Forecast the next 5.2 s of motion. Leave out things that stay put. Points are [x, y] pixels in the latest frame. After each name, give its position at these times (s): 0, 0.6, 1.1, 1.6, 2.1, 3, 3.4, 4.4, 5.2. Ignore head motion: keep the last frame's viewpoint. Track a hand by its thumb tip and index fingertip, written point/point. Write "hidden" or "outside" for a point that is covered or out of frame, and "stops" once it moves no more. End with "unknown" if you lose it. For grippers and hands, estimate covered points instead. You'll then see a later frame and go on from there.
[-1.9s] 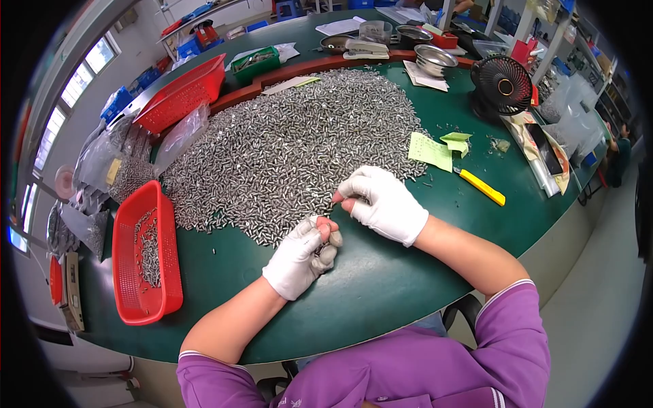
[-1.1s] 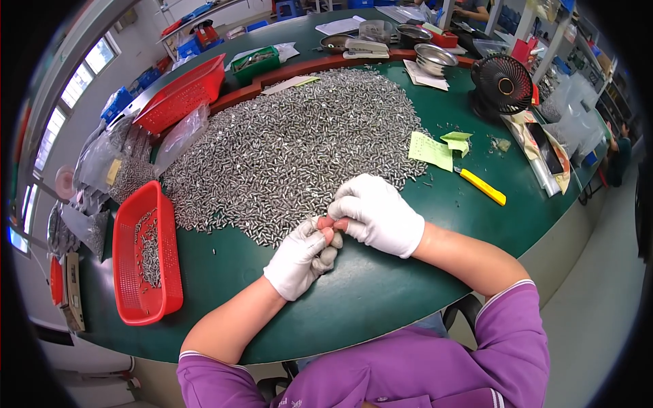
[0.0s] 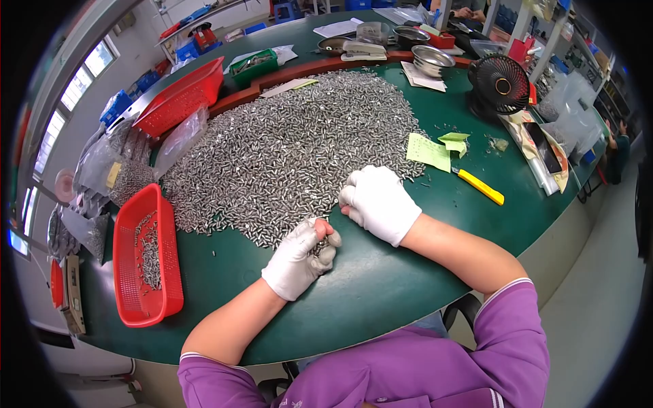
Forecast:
handful of small metal pins: [318, 246] [317, 246] [316, 251] hidden hidden [309, 232] hidden hidden hidden
left hand: [318, 223]/[325, 231] [315, 224]/[332, 227] [321, 226]/[325, 227] [318, 229]/[320, 229] [309, 226]/[314, 231] [299, 205]/[315, 214] [186, 178]/[201, 177] [327, 244]/[305, 188] [350, 210]/[323, 159]
right hand: [345, 209]/[348, 201] [349, 203]/[342, 197] [342, 213]/[343, 206] [326, 234]/[326, 223] [327, 238]/[329, 228] [377, 181]/[380, 179] [373, 186]/[377, 184] [367, 183]/[366, 178] [361, 176]/[359, 167]

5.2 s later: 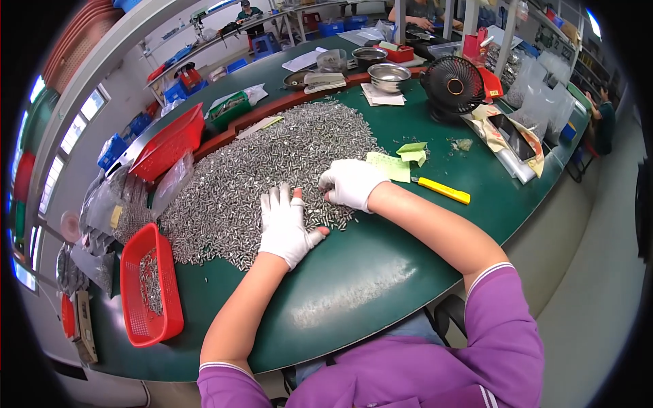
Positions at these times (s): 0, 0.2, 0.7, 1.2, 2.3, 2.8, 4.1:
left hand: [323, 231]/[293, 189] [325, 229]/[293, 190] [293, 202]/[272, 177] [320, 230]/[310, 202] [331, 237]/[316, 213] [348, 248]/[346, 225] [356, 255]/[357, 230]
right hand: [328, 199]/[326, 191] [324, 195]/[325, 189] [326, 204]/[321, 198] [343, 151]/[344, 150] [323, 197]/[320, 186] [328, 182]/[326, 178] [335, 161]/[335, 158]

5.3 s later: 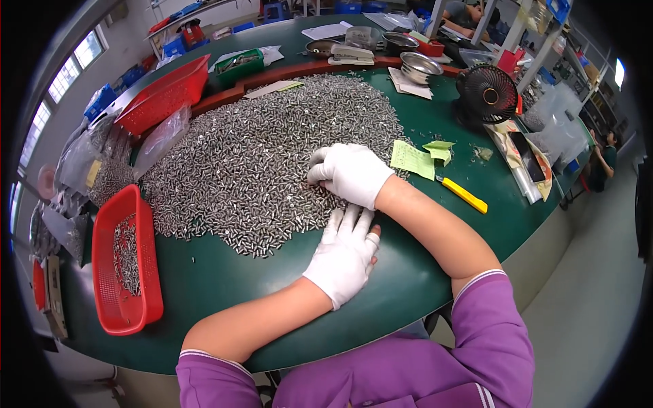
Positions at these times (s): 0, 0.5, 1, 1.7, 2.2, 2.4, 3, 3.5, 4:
left hand: [372, 255]/[374, 226] [372, 258]/[374, 229] [372, 258]/[375, 228] [362, 248]/[347, 201] [345, 235]/[322, 194] [342, 238]/[320, 198] [324, 229]/[289, 172] [353, 236]/[339, 184] [316, 202]/[302, 165]
right hand: [321, 184]/[311, 180] [338, 210]/[326, 208] [325, 196]/[324, 194] [427, 111]/[427, 109] [332, 170]/[320, 160] [334, 186]/[318, 182] [334, 184]/[317, 182] [367, 226]/[353, 202] [357, 178]/[352, 171]

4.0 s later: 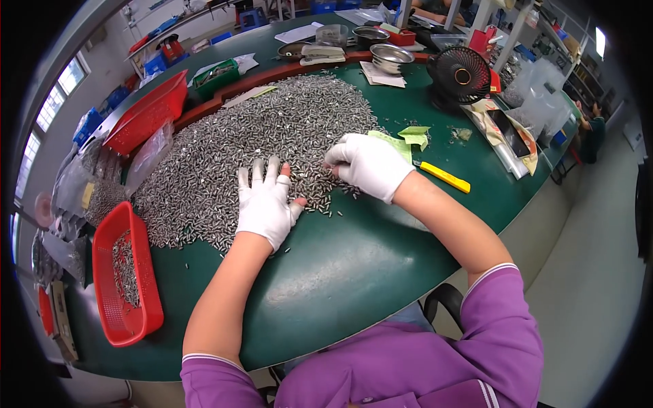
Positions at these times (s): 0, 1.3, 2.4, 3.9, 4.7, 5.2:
left hand: [300, 199]/[283, 165] [318, 186]/[317, 180] [302, 226]/[307, 230] [309, 240]/[313, 236] [296, 236]/[308, 233] [301, 236]/[307, 238]
right hand: [335, 171]/[329, 166] [332, 192]/[329, 181] [343, 181]/[335, 175] [313, 242]/[309, 232] [327, 213]/[327, 205] [318, 217]/[317, 211]

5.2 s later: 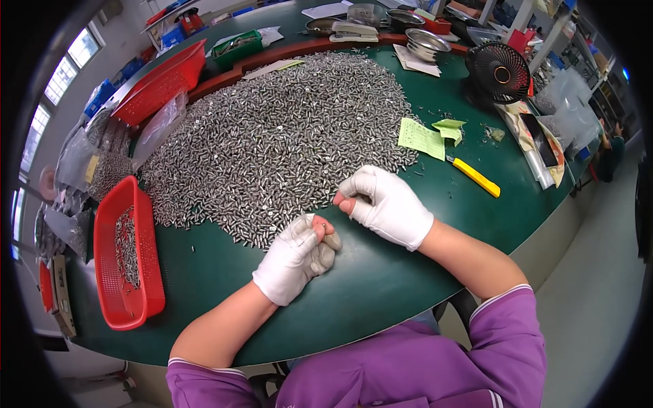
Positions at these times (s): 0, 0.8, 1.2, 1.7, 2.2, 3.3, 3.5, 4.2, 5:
yellow utility knife: [475, 176] [475, 176] [475, 176] [475, 176] [475, 176] [475, 176] [471, 171] [406, 247] [368, 253]
small metal pin: hidden hidden hidden [325, 229] [331, 232] hidden hidden [337, 241] [337, 244]
left hand: [322, 227]/[327, 230] [320, 234]/[328, 225] [322, 229]/[327, 228] [319, 224]/[327, 230] [325, 225]/[333, 239] [328, 234]/[328, 238] [334, 245]/[327, 243] [333, 248]/[332, 239] [329, 249]/[328, 244]
right hand: [341, 207]/[341, 200] [356, 198]/[357, 192] [333, 228]/[330, 216] [348, 216]/[340, 206] [337, 232]/[335, 223] [413, 146]/[414, 141] [480, 179]/[485, 162] [427, 260]/[427, 242] [380, 261]/[368, 240]

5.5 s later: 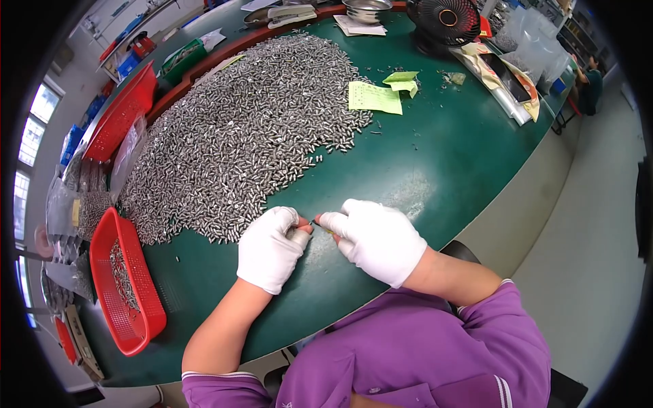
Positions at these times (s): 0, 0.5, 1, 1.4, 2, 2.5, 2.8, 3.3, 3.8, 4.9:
yellow utility knife: [330, 232] [327, 231] [330, 229] [453, 129] [469, 137] stops
left hand: [307, 232]/[297, 230] [307, 231]/[298, 229] [304, 228]/[298, 226] [284, 207]/[284, 205] [271, 203]/[282, 209] [281, 204]/[282, 211] [281, 205]/[280, 211] [282, 209]/[279, 210] [279, 206]/[285, 199] [287, 208]/[297, 214]
right hand: [341, 236]/[324, 220] [340, 234]/[329, 223] [340, 229]/[328, 220] [459, 130]/[454, 120] [339, 188]/[316, 180] [354, 174]/[336, 170] [392, 155]/[379, 152] [370, 147]/[363, 148] [345, 149]/[345, 146] [321, 161]/[326, 153]

